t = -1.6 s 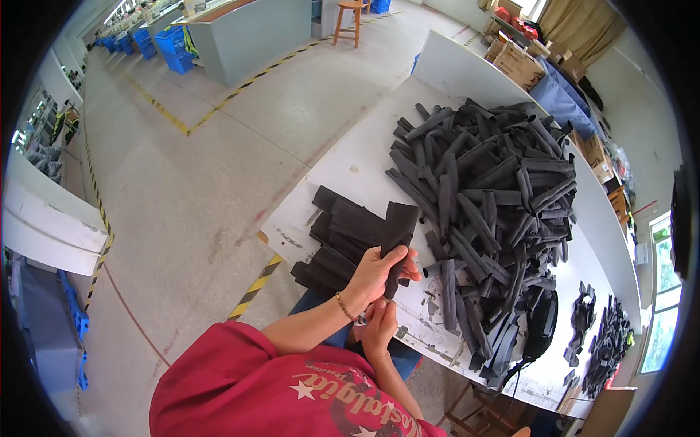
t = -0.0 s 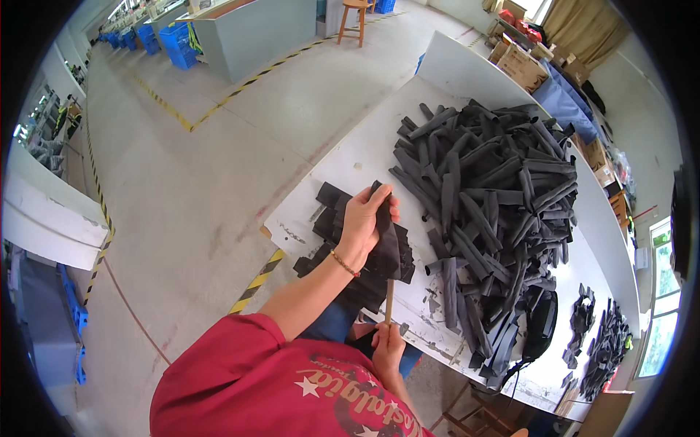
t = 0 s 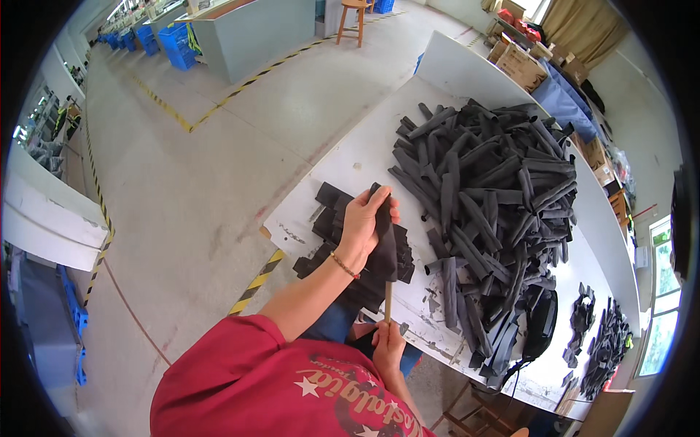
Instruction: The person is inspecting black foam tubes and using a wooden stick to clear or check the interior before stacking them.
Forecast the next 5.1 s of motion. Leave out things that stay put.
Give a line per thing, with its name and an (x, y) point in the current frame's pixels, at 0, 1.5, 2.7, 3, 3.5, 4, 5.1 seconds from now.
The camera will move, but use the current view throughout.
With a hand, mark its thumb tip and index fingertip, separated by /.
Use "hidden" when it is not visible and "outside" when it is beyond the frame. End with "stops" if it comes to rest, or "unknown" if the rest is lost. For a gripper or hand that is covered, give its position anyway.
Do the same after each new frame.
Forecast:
wooden stick: (388, 299) (392, 311) (403, 307) (404, 295) (388, 303) (461, 251) (502, 193)
black foam tube: (384, 232) (404, 270) (417, 256) (418, 241) (397, 238) (399, 259) (456, 168)
left hand: (386, 186)/(390, 191) (405, 244)/(415, 263) (402, 227)/(427, 244) (416, 238)/(427, 253) (400, 222)/(404, 242) (389, 200)/(393, 218) (401, 228)/(401, 225)
right hand: (383, 324)/(377, 328) (388, 321)/(380, 326) (396, 342)/(384, 348) (398, 331)/(387, 339) (381, 348)/(377, 355) (411, 303)/(417, 300) (493, 247)/(487, 242)

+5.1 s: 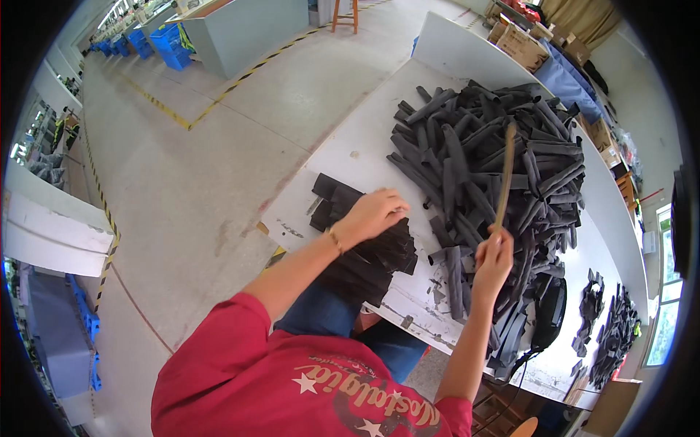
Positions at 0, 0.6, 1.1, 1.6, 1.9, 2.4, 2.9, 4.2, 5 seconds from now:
wooden stick: (506, 178) (444, 260) (426, 258) (399, 232) (397, 261) (393, 306) (380, 293) (551, 178) (477, 202)
black foam tube: hidden (384, 221) (410, 236) (391, 233) (392, 238) (392, 254) (378, 221) (475, 251) (409, 269)
left hand: (402, 218)/(402, 215) (405, 210)/(406, 208) (424, 233)/(424, 218) (394, 223)/(405, 225) (399, 220)/(406, 225) (387, 191)/(398, 209) (380, 205)/(381, 223) (398, 314)/(390, 324) (421, 221)/(422, 236)
right hand: (499, 236)/(493, 230) (467, 300)/(464, 297) (425, 284)/(419, 277) (392, 282)/(389, 281) (386, 299)/(380, 300) (395, 345)/(389, 347) (386, 346)/(380, 352) (520, 213)/(509, 215) (442, 251)/(440, 251)

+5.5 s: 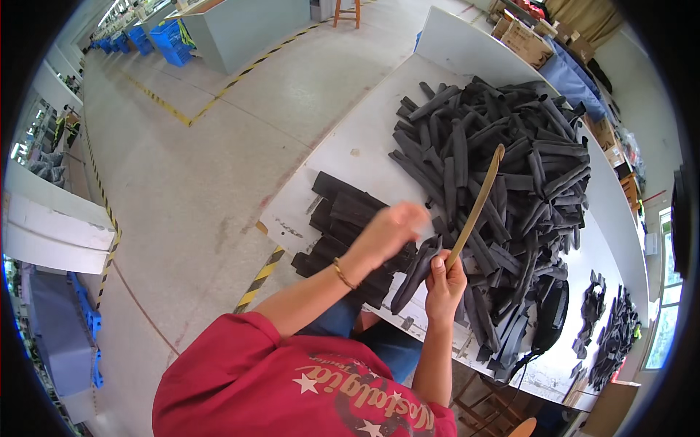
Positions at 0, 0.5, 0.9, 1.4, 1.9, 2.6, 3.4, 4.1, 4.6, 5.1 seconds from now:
wooden stick: (477, 206) (537, 156) (535, 184) (524, 142) (508, 197) (458, 259) (429, 263) (406, 291) (390, 309) (384, 288)
black foam tube: (416, 273) (495, 202) (465, 149) (445, 210) (452, 188) (447, 190) stops
black foam tube: hidden hidden hidden hidden hidden (382, 228) (392, 212) (394, 244) (392, 269) (382, 234)
left hand: (417, 211)/(419, 219) (437, 140)/(433, 151) (464, 139)/(461, 138) (452, 205)/(456, 214) (441, 187)/(439, 184) (404, 225)/(403, 216) (423, 259)/(426, 258) (399, 234)/(408, 236) (402, 227)/(402, 241) (384, 221)/(397, 241)
right hand: (438, 256)/(437, 261) (519, 202)/(520, 200) (499, 219)/(494, 218) (489, 185)/(485, 189) (493, 247)/(481, 244) (467, 306)/(461, 303) (446, 297)/(443, 290) (395, 291)/(394, 286) (389, 334)/(384, 336) (389, 329)/(382, 335)

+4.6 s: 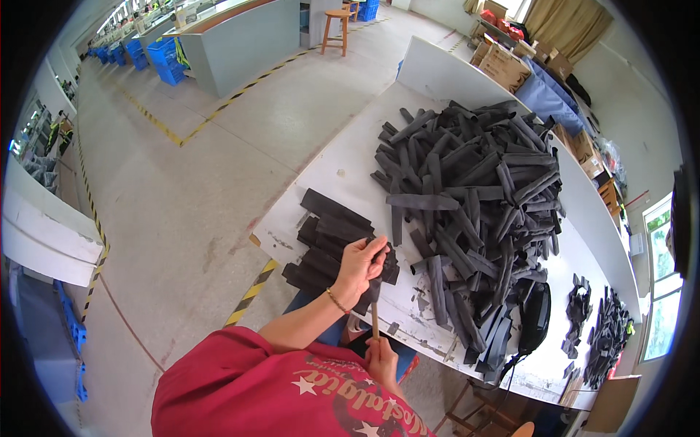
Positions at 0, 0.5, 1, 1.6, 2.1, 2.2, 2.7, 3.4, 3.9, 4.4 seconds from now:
wooden stick: (375, 317) (368, 297) (402, 312) (461, 241) (448, 242) (450, 235) (444, 224) (475, 209) (410, 212) (489, 175)
black foam tube: (375, 275) (366, 243) (375, 250) (386, 277) (391, 269) (394, 268) (392, 266) (413, 279) (390, 273) (456, 227)
left hand: (383, 236)/(384, 250) (367, 231)/(379, 250) (341, 193)/(350, 208) (347, 220)/(357, 235) (351, 225)/(360, 242) (354, 225)/(362, 244) (380, 241)/(377, 229) (396, 255)/(399, 262) (396, 242)/(399, 255) (380, 224)/(378, 222)
right hand: (376, 340)/(370, 343) (376, 335)/(369, 341) (393, 357)/(393, 354) (418, 290)/(412, 269) (403, 280)/(402, 277) (404, 276)/(404, 276) (409, 269)/(411, 274) (436, 260)/(439, 261) (402, 267)/(404, 270) (480, 227)/(481, 220)

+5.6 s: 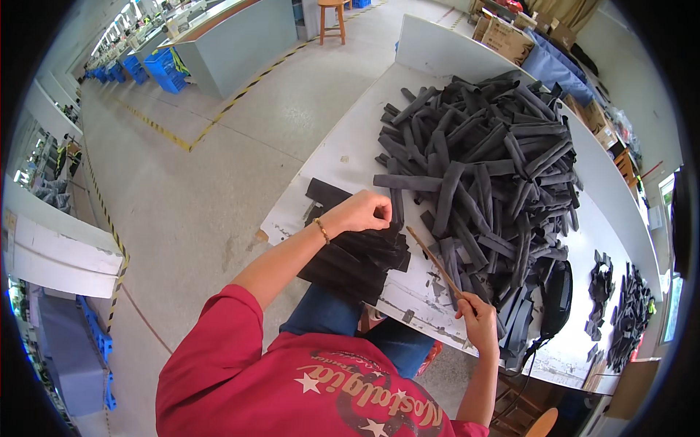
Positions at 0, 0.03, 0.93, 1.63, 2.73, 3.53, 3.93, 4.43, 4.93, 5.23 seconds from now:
wooden stick: (434, 262) (434, 262) (427, 268) (374, 224) (384, 299) (385, 292) (396, 311) (363, 332) (403, 285) (414, 295)
black foam tube: (370, 232) (369, 232) (376, 234) (374, 238) (383, 248) (379, 242) (386, 260) (339, 259) (395, 219) (370, 185)
left hand: (387, 225)/(384, 220) (387, 225)/(385, 219) (388, 232)/(403, 218) (379, 227)/(390, 230) (385, 218)/(398, 229) (379, 219)/(388, 238) (358, 200)/(380, 213) (320, 188)/(326, 202) (390, 201)/(402, 219) (358, 156)/(366, 166)
right hand: (463, 303)/(460, 297) (463, 303)/(460, 297) (456, 303)/(453, 297) (389, 278)/(384, 284) (382, 318)/(373, 323) (385, 325)/(378, 331) (400, 343)/(391, 350) (387, 368)/(383, 374) (418, 337)/(411, 346) (415, 351)/(413, 350)

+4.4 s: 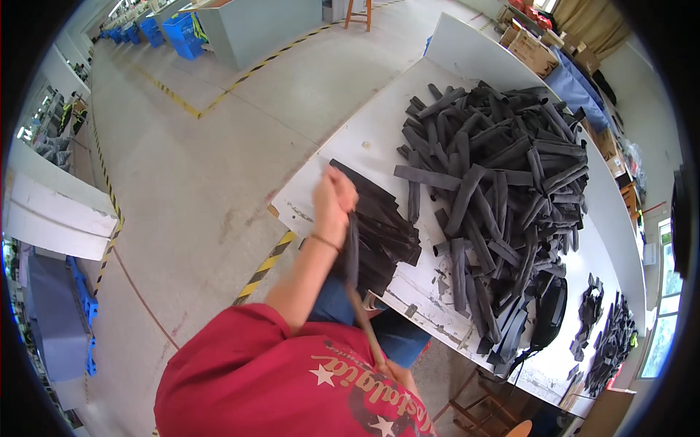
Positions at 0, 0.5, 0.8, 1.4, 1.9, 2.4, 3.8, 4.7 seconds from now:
wooden stick: (364, 322) (410, 280) (420, 291) (479, 234) (482, 223) (481, 229) (440, 264) (405, 215)
black foam tube: (351, 246) (414, 214) (391, 176) (397, 275) (420, 277) (415, 280) (472, 186) (472, 186)
left hand: (342, 171)/(346, 186) (413, 194)/(422, 215) (385, 145)/(392, 157) (384, 160)/(405, 184) (437, 262)/(437, 260) (428, 235)/(430, 246) (408, 217)/(403, 215) (402, 217)/(411, 223)
right hand: (385, 361)/(379, 366) (419, 333)/(410, 342) (415, 347)/(413, 345) (438, 299)/(436, 296) (443, 270)/(454, 268) (437, 276)/(448, 278) (462, 301)/(461, 295) (400, 275)/(403, 264)

